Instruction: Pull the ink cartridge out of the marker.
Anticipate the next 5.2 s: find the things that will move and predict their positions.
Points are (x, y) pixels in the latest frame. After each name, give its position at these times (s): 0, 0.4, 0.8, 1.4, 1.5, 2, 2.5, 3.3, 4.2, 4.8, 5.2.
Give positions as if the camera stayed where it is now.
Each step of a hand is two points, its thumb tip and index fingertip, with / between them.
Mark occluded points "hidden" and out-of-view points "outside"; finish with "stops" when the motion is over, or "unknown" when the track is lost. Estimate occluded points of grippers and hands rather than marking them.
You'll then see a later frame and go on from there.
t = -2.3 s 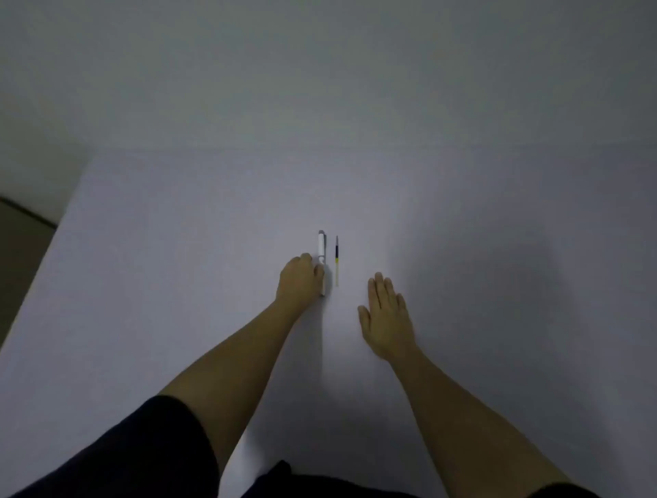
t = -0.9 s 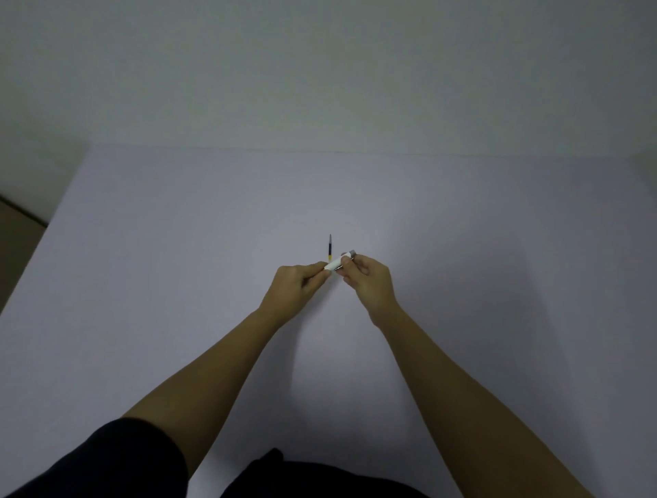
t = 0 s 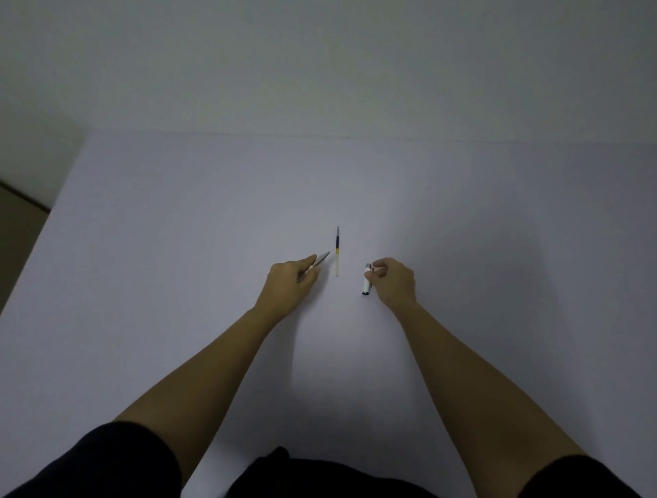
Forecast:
white marker barrel: (308, 269) (306, 264) (319, 271) (318, 269) (318, 269) (325, 269) (322, 266) (320, 270) (321, 267) (317, 252) (318, 249)
silver marker tip section: (322, 258) (322, 256) (344, 272) (352, 263) (354, 263) (355, 266) (363, 257) (355, 264) (355, 256) (391, 235) (383, 288)
left hand: (314, 265)/(312, 253) (310, 264)/(310, 263) (327, 273)/(317, 280) (329, 268)/(315, 285) (330, 268)/(320, 283) (337, 267)/(329, 280) (334, 264)/(334, 274) (335, 266)/(335, 285) (334, 261)/(329, 287) (316, 253)/(325, 262) (317, 250)/(324, 257)
right hand: (369, 271)/(375, 266) (371, 240)/(368, 239) (343, 262)/(346, 274) (350, 268)/(348, 260) (347, 270)/(350, 262) (356, 263)/(357, 263) (354, 261)/(356, 254) (354, 254)/(358, 248) (360, 242)/(361, 243) (392, 228)/(393, 225) (382, 277)/(389, 276)

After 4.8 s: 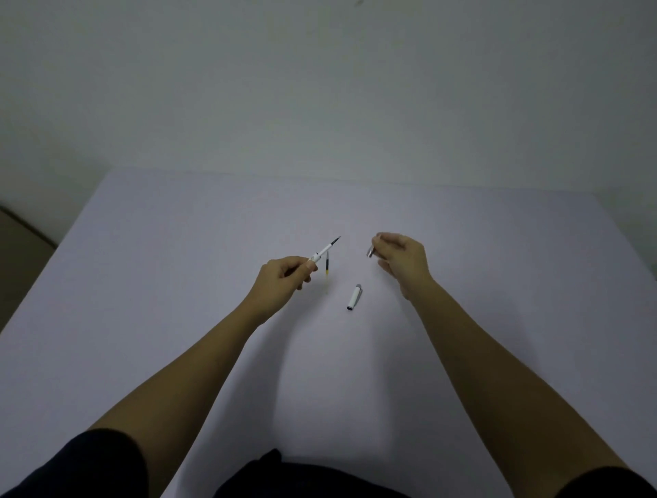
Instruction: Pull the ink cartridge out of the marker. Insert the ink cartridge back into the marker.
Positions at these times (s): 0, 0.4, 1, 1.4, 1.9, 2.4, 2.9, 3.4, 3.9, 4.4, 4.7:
white marker barrel: (311, 261) (312, 261) (318, 258) (302, 262) (300, 243) (300, 244) (286, 243) (292, 249) (303, 247) (310, 239) (315, 237)
silver marker tip section: (373, 249) (367, 302) (359, 299) stops
white ink cartridge: (325, 249) (325, 248) (330, 246) (323, 234) (341, 268) stops
ink cartridge with blue and yellow bands: (327, 270) (327, 270) (327, 270) (327, 270) (327, 270) (327, 270) (316, 261) (322, 216) (333, 218) (325, 229) (327, 229)
left hand: (310, 262)/(317, 270) (311, 261)/(316, 269) (318, 257)/(323, 265) (304, 261)/(307, 269) (302, 240)/(305, 251) (301, 241)/(304, 252) (288, 240)/(290, 252) (294, 248)/(298, 256) (302, 247)/(307, 254) (310, 238)/(314, 245) (314, 237)/(319, 241)
right hand: (373, 245)/(375, 243) (366, 293)/(373, 294) (342, 253)/(337, 254) (335, 227)/(332, 229) (340, 257)/(345, 259) (328, 254)/(336, 255) (323, 259)/(325, 259) (331, 214)/(332, 215) (341, 208)/(343, 208) (332, 217)/(331, 218) (334, 220)/(329, 226)

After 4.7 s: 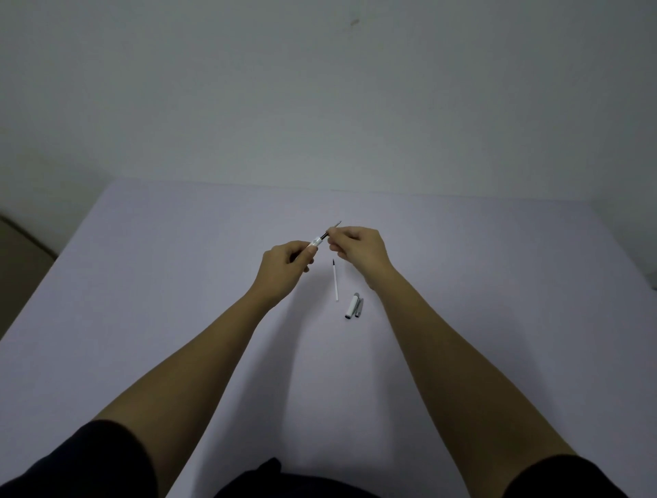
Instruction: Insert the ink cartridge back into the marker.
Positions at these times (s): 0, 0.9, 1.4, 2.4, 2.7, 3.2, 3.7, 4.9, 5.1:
white marker barrel: (312, 245) (304, 242) (307, 259) (315, 254) (314, 261) (315, 258) (315, 258) (309, 257) (309, 257)
silver marker tip section: (359, 308) (358, 307) (359, 264) (330, 244) (333, 256) (334, 252) stops
left hand: (312, 245)/(316, 250) (303, 242)/(307, 250) (306, 258)/(308, 265) (313, 255)/(315, 263) (315, 261)/(315, 266) (316, 258)/(312, 271) (315, 258)/(315, 269) (307, 259)/(314, 262) (306, 259)/(313, 261)
right hand: (330, 229)/(326, 235) (360, 303)/(367, 302) (360, 260)/(363, 259) (331, 242)/(332, 240) (330, 246)/(337, 249) (337, 242)/(339, 251) (339, 244)/(339, 252) (343, 248)/(340, 242) (342, 246)/(341, 244)

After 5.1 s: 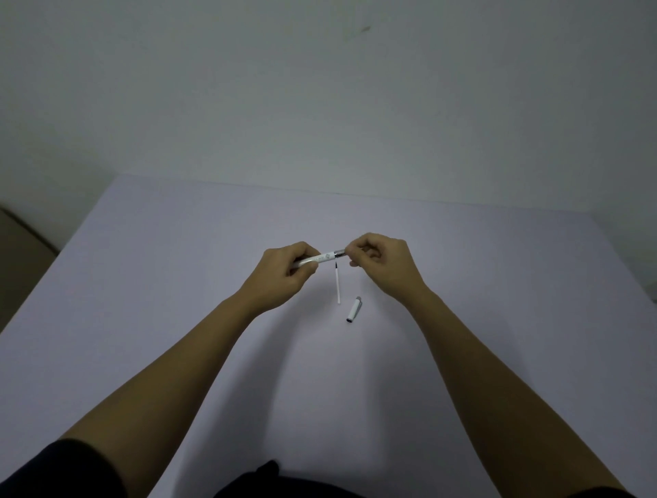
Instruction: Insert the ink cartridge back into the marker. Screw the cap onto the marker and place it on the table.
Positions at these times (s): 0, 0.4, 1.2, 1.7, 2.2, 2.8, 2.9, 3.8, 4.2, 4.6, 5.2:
white marker barrel: (314, 260) (313, 258) (314, 258) (314, 257) (318, 258) (321, 260) (321, 259) (305, 249) (304, 252) (302, 263) (310, 257)
white marker cap: (354, 310) (354, 310) (354, 310) (354, 310) (354, 310) (354, 310) (354, 310) (354, 310) (354, 308) (355, 245) (339, 244)
silver marker tip section: (343, 253) (347, 249) (348, 250) (347, 249) (345, 253) (348, 256) (352, 252) (335, 240) (333, 243) (329, 253) hidden
left hand: (312, 262)/(318, 265) (311, 262)/(316, 263) (313, 261)/(320, 263) (313, 260)/(319, 260) (316, 261)/(322, 259) (319, 261)/(326, 260) (319, 260)/(326, 259) (301, 252)/(307, 250) (302, 254)/(307, 253) (299, 263)/(304, 264) (305, 258)/(311, 257)
right hand: (348, 250)/(346, 248) (344, 254)/(342, 246) (343, 255)/(344, 246) (342, 253)/(342, 242) (349, 249)/(347, 254) (349, 248)/(353, 263) (347, 255)/(346, 246) (364, 273)/(366, 279) (353, 298)/(361, 301) (362, 238)/(364, 241) (345, 237)/(347, 240)

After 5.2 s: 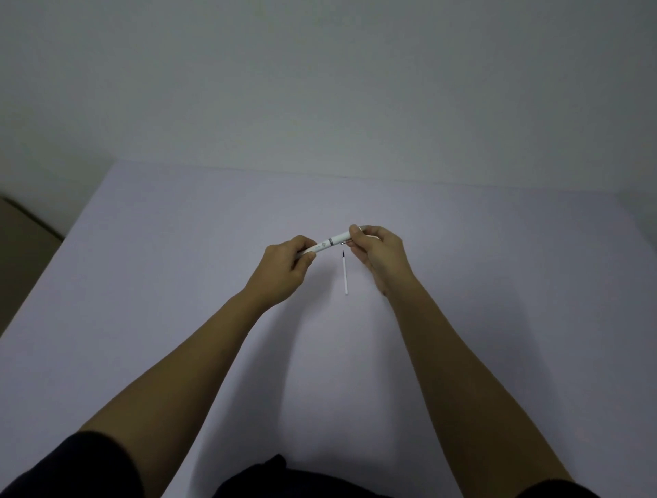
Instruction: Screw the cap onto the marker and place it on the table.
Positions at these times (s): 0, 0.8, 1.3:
white marker barrel: (315, 249) (323, 277) (323, 275)
white marker cap: (346, 236) (329, 252) (328, 250)
left hand: (310, 250)/(316, 249) (323, 278)/(321, 293) (325, 284)/(318, 283)
right hand: (352, 227)/(354, 230) (363, 271)/(366, 259) (357, 284)/(365, 266)

